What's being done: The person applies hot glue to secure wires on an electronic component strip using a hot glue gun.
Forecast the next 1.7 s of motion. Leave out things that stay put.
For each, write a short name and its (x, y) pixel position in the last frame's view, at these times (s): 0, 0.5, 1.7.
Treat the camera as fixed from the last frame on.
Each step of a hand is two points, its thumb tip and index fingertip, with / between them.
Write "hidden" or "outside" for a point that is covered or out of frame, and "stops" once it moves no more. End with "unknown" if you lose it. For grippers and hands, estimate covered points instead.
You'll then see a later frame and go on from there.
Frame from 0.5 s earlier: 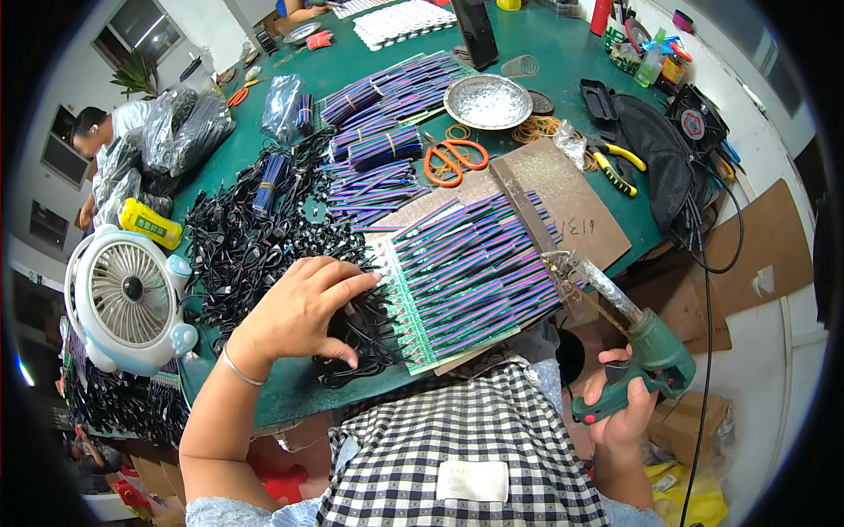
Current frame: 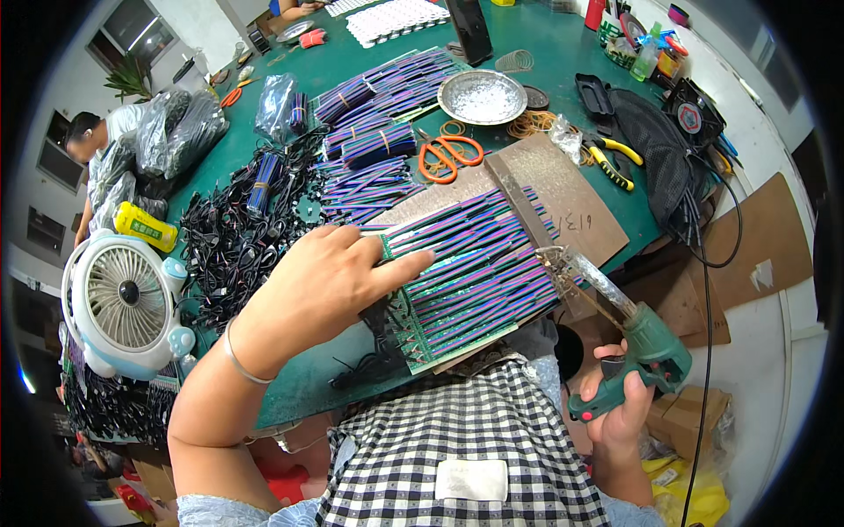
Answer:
green soldering/glue gun: (648, 337) (666, 327) (656, 295)
left hand: (364, 286)/(418, 254) (366, 318)/(376, 290) unknown
right hand: (636, 372)/(628, 334) (655, 355)/(642, 323) (645, 315)/(627, 299)

